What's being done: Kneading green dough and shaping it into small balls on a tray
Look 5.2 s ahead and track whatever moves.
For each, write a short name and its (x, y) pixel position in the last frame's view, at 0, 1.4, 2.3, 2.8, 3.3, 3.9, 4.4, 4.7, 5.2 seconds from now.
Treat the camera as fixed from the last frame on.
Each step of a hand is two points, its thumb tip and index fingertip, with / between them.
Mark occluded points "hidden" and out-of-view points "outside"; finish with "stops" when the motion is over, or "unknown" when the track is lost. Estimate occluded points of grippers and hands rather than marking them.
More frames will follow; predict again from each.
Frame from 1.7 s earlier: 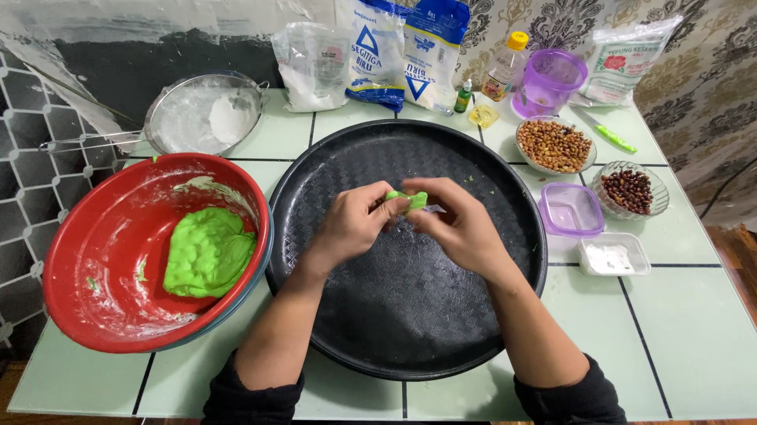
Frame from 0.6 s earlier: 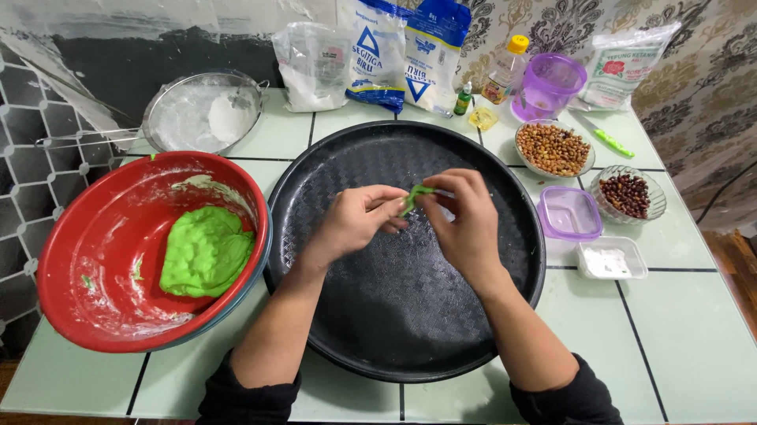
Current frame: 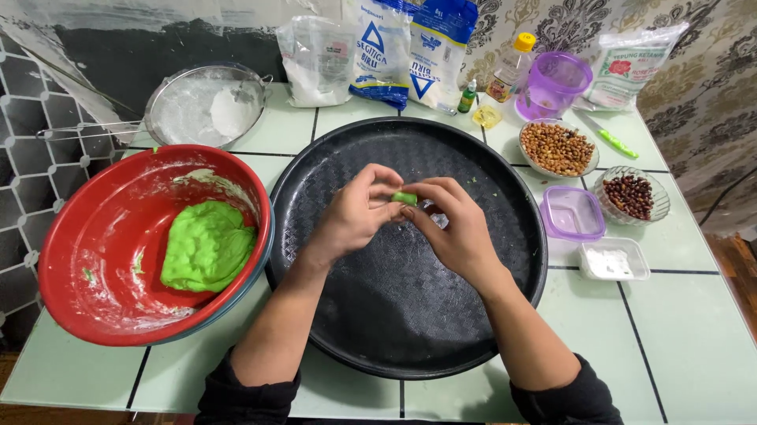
small piece of green dough: (405, 198) (415, 203) (413, 196) (421, 203) (421, 207) (413, 202) (415, 204) (414, 196) (426, 197)
left hand: (407, 205)/(401, 183) (409, 196)/(412, 200) (406, 193)/(416, 191) (408, 198)/(413, 198) (413, 202)/(413, 198) (417, 206)/(417, 202) (415, 199)/(414, 208) (409, 206)/(409, 197) (421, 207)/(423, 202)
right hand: (406, 208)/(406, 181) (416, 209)/(418, 189) (412, 210)/(414, 189) (420, 205)/(418, 192) (418, 212)/(418, 197) (422, 213)/(423, 197) (417, 214)/(417, 190) (426, 202)/(422, 187) (429, 194)/(441, 178)

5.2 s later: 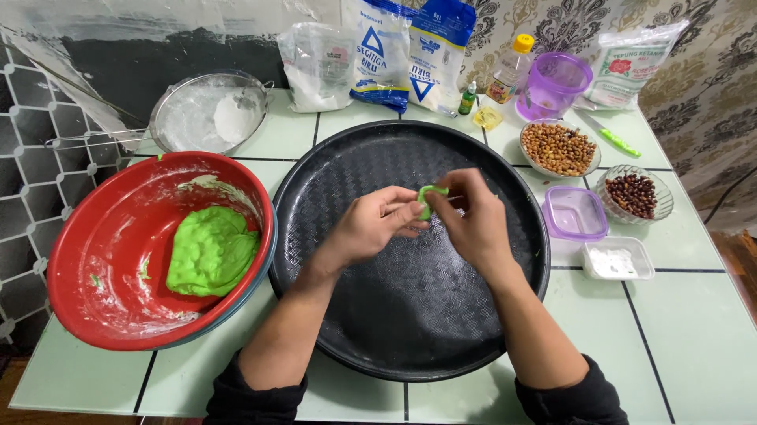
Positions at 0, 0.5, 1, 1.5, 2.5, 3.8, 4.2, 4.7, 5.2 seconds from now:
small piece of green dough: (427, 198) (416, 204) (411, 201) (414, 205) hidden (400, 224) (400, 200) (414, 200) (415, 211)
left hand: (422, 208)/(424, 204) (411, 202)/(406, 188) (410, 201)/(408, 197) (413, 203)/(414, 201) (387, 203)/(394, 145) (369, 183)/(433, 165) (368, 173)/(416, 160) (411, 196)/(414, 196) (413, 211)/(418, 204)
right hand: (430, 196)/(441, 179) (412, 215)/(416, 191) (414, 218)/(412, 188) (425, 208)/(422, 187) (383, 217)/(389, 161) (400, 185)/(409, 122) (400, 215)/(407, 192) (419, 210)/(426, 180) (495, 206)/(490, 180)

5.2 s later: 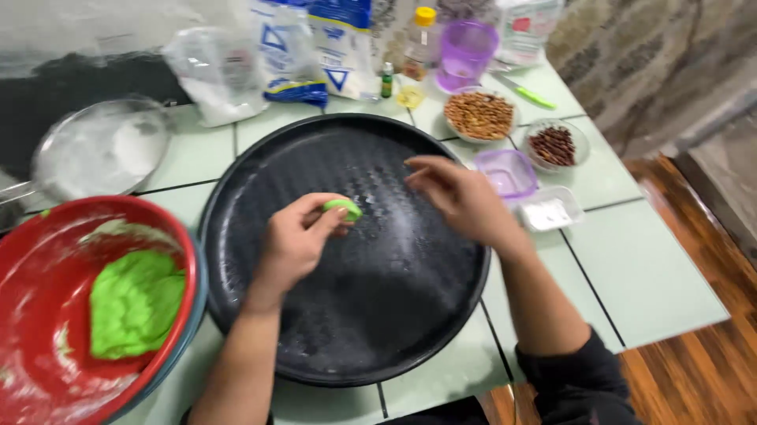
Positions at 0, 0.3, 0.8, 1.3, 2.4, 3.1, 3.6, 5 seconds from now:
small piece of green dough: (344, 209) (357, 217) (329, 194) (310, 183) (338, 214) (346, 209) (340, 203) (331, 201)
left hand: (342, 210)/(346, 201) (358, 218)/(362, 200) (319, 193)/(332, 182) (290, 179)/(324, 188) (326, 205)/(339, 193) (336, 219)/(340, 211) (338, 221)/(338, 197) (327, 214)/(323, 184)
right hand: (423, 186)/(412, 161) (505, 176)/(500, 173) (433, 186)/(400, 164) (345, 233)/(299, 201) (329, 223)/(330, 201) (363, 192)/(355, 194) (359, 189)/(347, 191) (339, 218)/(331, 191)

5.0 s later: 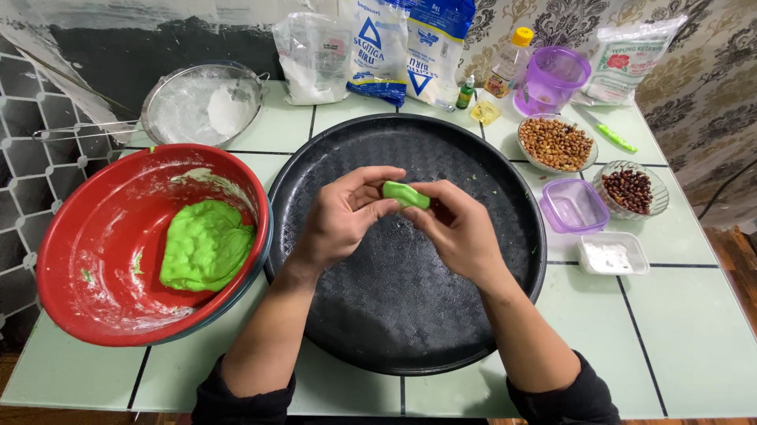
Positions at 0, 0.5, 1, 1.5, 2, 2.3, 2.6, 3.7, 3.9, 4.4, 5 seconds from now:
small piece of green dough: (406, 195) (419, 207) (405, 194) (406, 197) (401, 199) (407, 200) (406, 199) (411, 189) (414, 194) (399, 194) (399, 203)
left hand: (400, 206)/(403, 177) (406, 214)/(411, 204) (406, 202)/(406, 187) (402, 208)/(405, 200) (399, 198)/(398, 191) (409, 208)/(410, 192) (400, 199)/(399, 192) (404, 196)/(408, 188) (410, 201)/(410, 198) (400, 197)/(401, 186) (402, 203)/(401, 199)
right hand: (408, 212)/(407, 186) (426, 197)/(430, 182) (418, 200)/(411, 189) (418, 202)/(413, 185) (416, 204)/(411, 184) (414, 207)/(406, 197) (411, 209)/(407, 191) (415, 201)/(414, 185) (420, 199)/(420, 187) (415, 207)/(415, 184) (407, 212)/(405, 180)

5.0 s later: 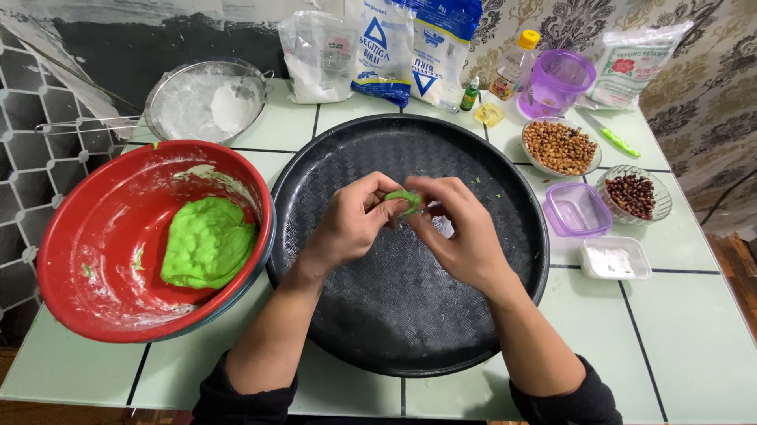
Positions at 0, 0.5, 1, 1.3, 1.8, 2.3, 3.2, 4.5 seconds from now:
small piece of green dough: (406, 202) (420, 216) (413, 231) (420, 211) (422, 193) (417, 199) (409, 202) (418, 195)
left hand: (409, 201)/(407, 197) (409, 300)/(411, 143) (421, 276)/(432, 180) (419, 211)/(419, 204) (410, 196)/(418, 192) (413, 204)/(411, 186) (408, 200)/(407, 202) (408, 202)/(417, 189)
right hand: (413, 210)/(412, 179) (423, 219)/(426, 197) (425, 237)/(418, 211) (435, 206)/(429, 191) (440, 196)/(453, 175) (424, 206)/(420, 186) (407, 213)/(413, 192) (425, 200)/(425, 185)

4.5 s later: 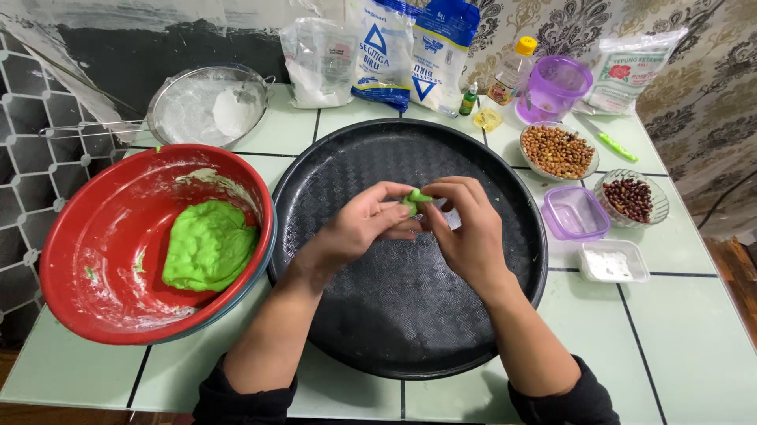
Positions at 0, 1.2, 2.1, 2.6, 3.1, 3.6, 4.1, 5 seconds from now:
small piece of green dough: (415, 199) (412, 210) (411, 218) (417, 206) (413, 208) (417, 215) (418, 211) (420, 202)
left hand: (406, 207)/(415, 194) (412, 203)/(416, 211) (415, 219)/(412, 197) (406, 209)/(408, 170) (402, 215)/(408, 199) (407, 215)/(412, 216) (405, 223)/(407, 206) (402, 197)/(413, 200)
right hand: (422, 204)/(422, 190) (421, 217)/(419, 200) (424, 212)/(432, 172) (435, 205)/(435, 177) (416, 216)/(416, 196) (429, 209)/(429, 188) (416, 214)/(418, 190) (432, 200)/(429, 180)

